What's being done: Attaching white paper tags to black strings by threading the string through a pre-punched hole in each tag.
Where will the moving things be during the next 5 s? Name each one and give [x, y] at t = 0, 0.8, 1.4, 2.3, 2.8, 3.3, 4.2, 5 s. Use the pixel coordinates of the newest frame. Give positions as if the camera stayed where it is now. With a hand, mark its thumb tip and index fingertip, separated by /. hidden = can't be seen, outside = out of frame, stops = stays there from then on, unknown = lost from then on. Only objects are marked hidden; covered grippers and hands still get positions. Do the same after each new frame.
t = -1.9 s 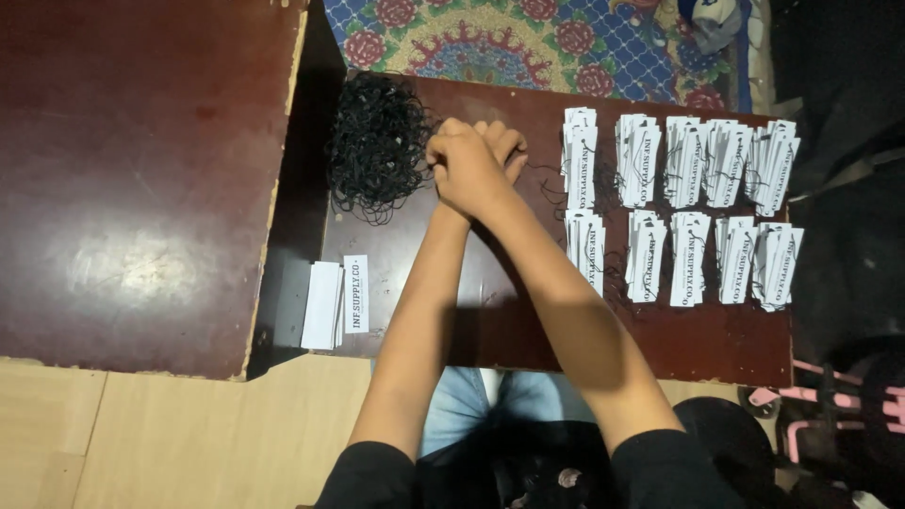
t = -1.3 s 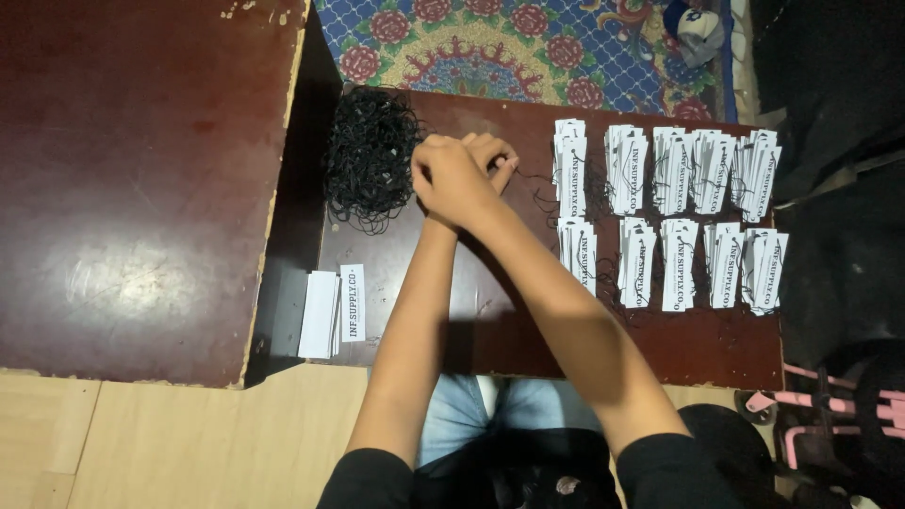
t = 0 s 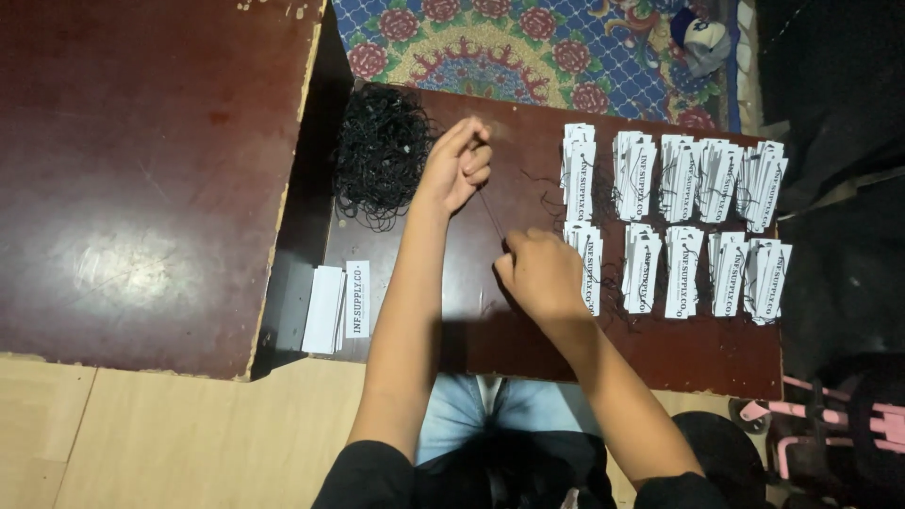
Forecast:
white paper tag: [322, 310] [320, 313] [489, 124] [499, 139] [501, 140] [511, 154] [498, 159] [482, 143]
black string: [489, 209] [477, 205] [465, 191] [468, 187] [470, 194] [495, 142] [495, 145] [473, 156]
left hand: [474, 121]/[480, 128] [484, 122]/[494, 128] [475, 126]/[483, 116] [486, 130]/[493, 119] [488, 130]/[496, 120] [500, 133]/[507, 137] [500, 135]/[503, 147] [467, 114]/[472, 114]
right hand: [510, 255]/[514, 259] [334, 305]/[328, 270] [497, 137]/[497, 155] [504, 162]/[500, 122] [504, 157]/[500, 123] [503, 142]/[505, 137] [505, 149]/[506, 151] [478, 190]/[478, 198]

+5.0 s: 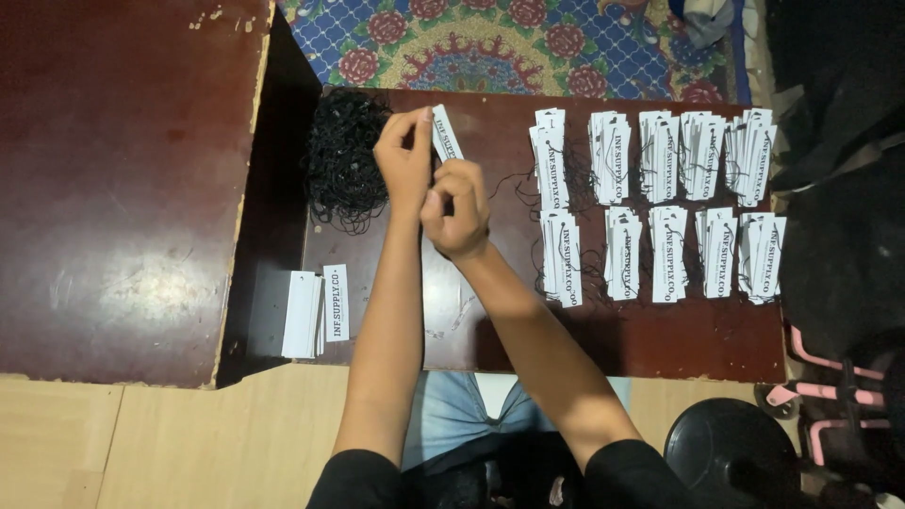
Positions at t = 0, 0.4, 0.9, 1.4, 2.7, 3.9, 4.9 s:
white paper tag: [447, 139] [442, 138] [452, 142] [580, 181] hidden hidden hidden
black string: [433, 153] [430, 138] [442, 134] hidden hidden hidden hidden
black string: hidden hidden hidden hidden hidden [371, 190] [443, 156]
left hand: [428, 111]/[434, 111] [424, 109]/[422, 99] [438, 113]/[432, 100] [416, 111]/[437, 103] [483, 140]/[481, 142] [497, 159]/[486, 155] [413, 104]/[436, 115]
right hand: [433, 187]/[437, 196] [439, 156]/[449, 143] [450, 155]/[457, 142] [577, 197]/[587, 179] [460, 239]/[464, 220] [368, 193]/[375, 191] [487, 153]/[475, 169]

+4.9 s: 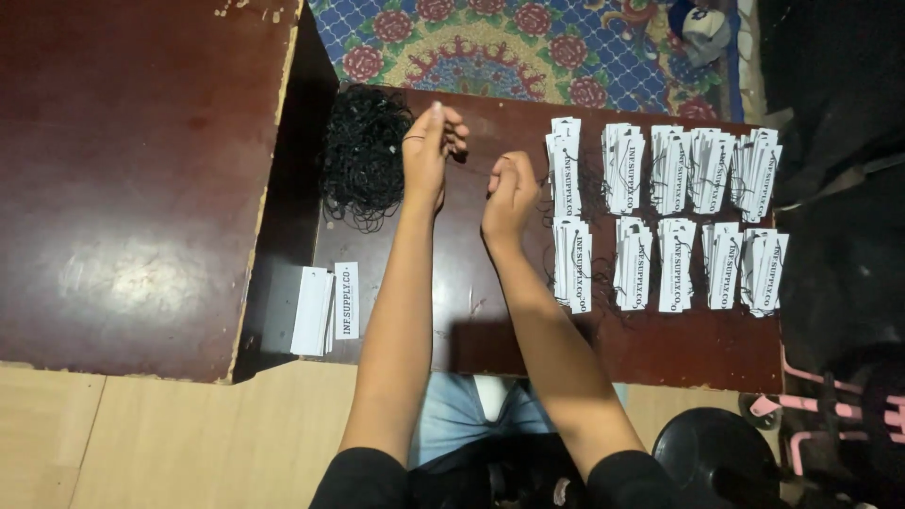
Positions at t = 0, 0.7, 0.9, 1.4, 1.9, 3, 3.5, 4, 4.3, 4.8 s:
white paper tag: [310, 311] [310, 311] [310, 311] [310, 311] [310, 311] [314, 312] [435, 184] [498, 145] stops
black string: [464, 160] [485, 150] [485, 146] [495, 156] [488, 148] [489, 150] [485, 147] [476, 150] [480, 142] [478, 141]
left hand: [437, 107]/[458, 119] [486, 135]/[486, 114] [485, 138]/[485, 113] [489, 157]/[501, 149] [487, 143]/[496, 141] [495, 139]/[501, 138] [481, 127]/[487, 125] [487, 143]/[494, 136] stops
right hand: [509, 159]/[495, 175] [480, 158]/[476, 152] [480, 158]/[479, 156] [514, 152]/[511, 151] [494, 152]/[492, 152] [327, 298]/[325, 252] [454, 173]/[456, 190] [492, 147]/[504, 137] [491, 142]/[500, 132] [496, 141]/[491, 129]

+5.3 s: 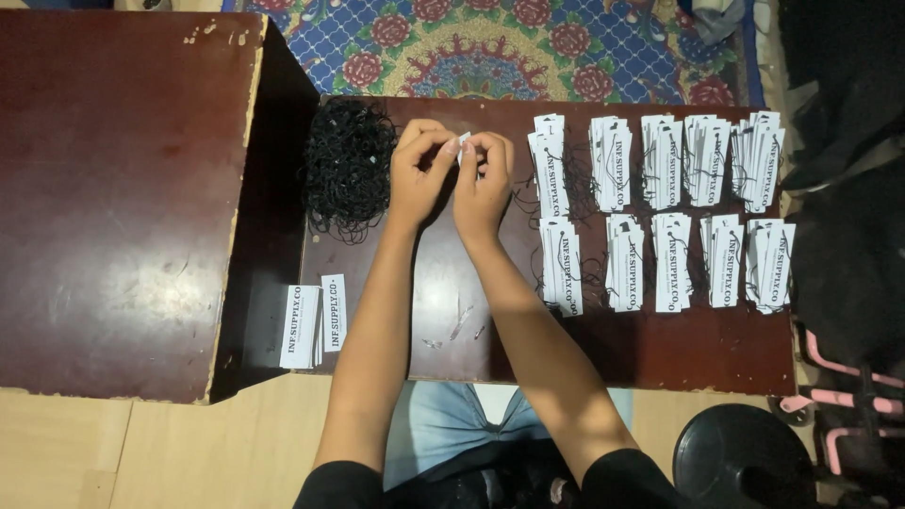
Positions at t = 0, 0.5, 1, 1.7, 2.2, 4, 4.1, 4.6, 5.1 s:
white paper tag: [464, 153] [454, 149] [441, 152] [588, 225] [698, 280] [671, 262] stops
black string: [458, 147] [433, 156] [429, 151] hidden hidden hidden hidden hidden hidden
black string: hidden hidden hidden hidden hidden hidden hidden [374, 151] [409, 138]
left hand: [453, 139]/[460, 139] [425, 126]/[427, 130] [419, 124]/[424, 125] [428, 122]/[440, 130] [436, 123]/[444, 132] [404, 167]/[398, 164] [379, 149]/[372, 150] [403, 156]/[402, 158] [463, 162]/[459, 165]
right hand: [471, 143]/[469, 145] [432, 202]/[429, 206] [436, 163]/[448, 158] [704, 315]/[723, 313] [679, 271]/[698, 265] [415, 167]/[414, 153] [376, 149]/[371, 137] [378, 160]/[383, 156] [424, 140]/[414, 134]

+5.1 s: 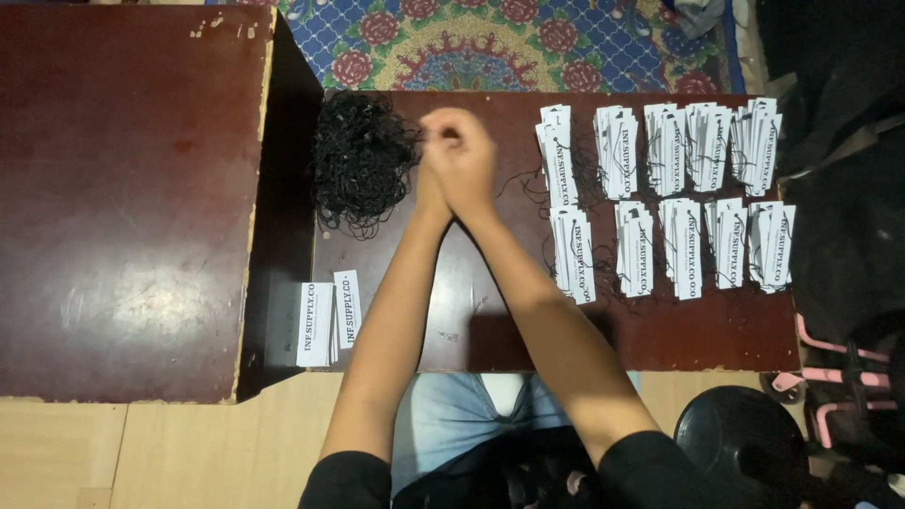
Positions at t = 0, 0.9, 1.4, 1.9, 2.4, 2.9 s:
black string: [420, 136] [427, 129] [438, 171] [468, 152] [459, 138] [446, 154]
left hand: [468, 159]/[464, 163] [428, 124]/[445, 98] [333, 134]/[364, 89] [446, 134]/[451, 154] [450, 125]/[469, 122] [406, 121]/[415, 117]
right hand: [434, 137]/[425, 131] [455, 138]/[461, 138] [493, 138]/[495, 136] [491, 134]/[495, 134] [469, 138]/[469, 135] [480, 150]/[468, 148]

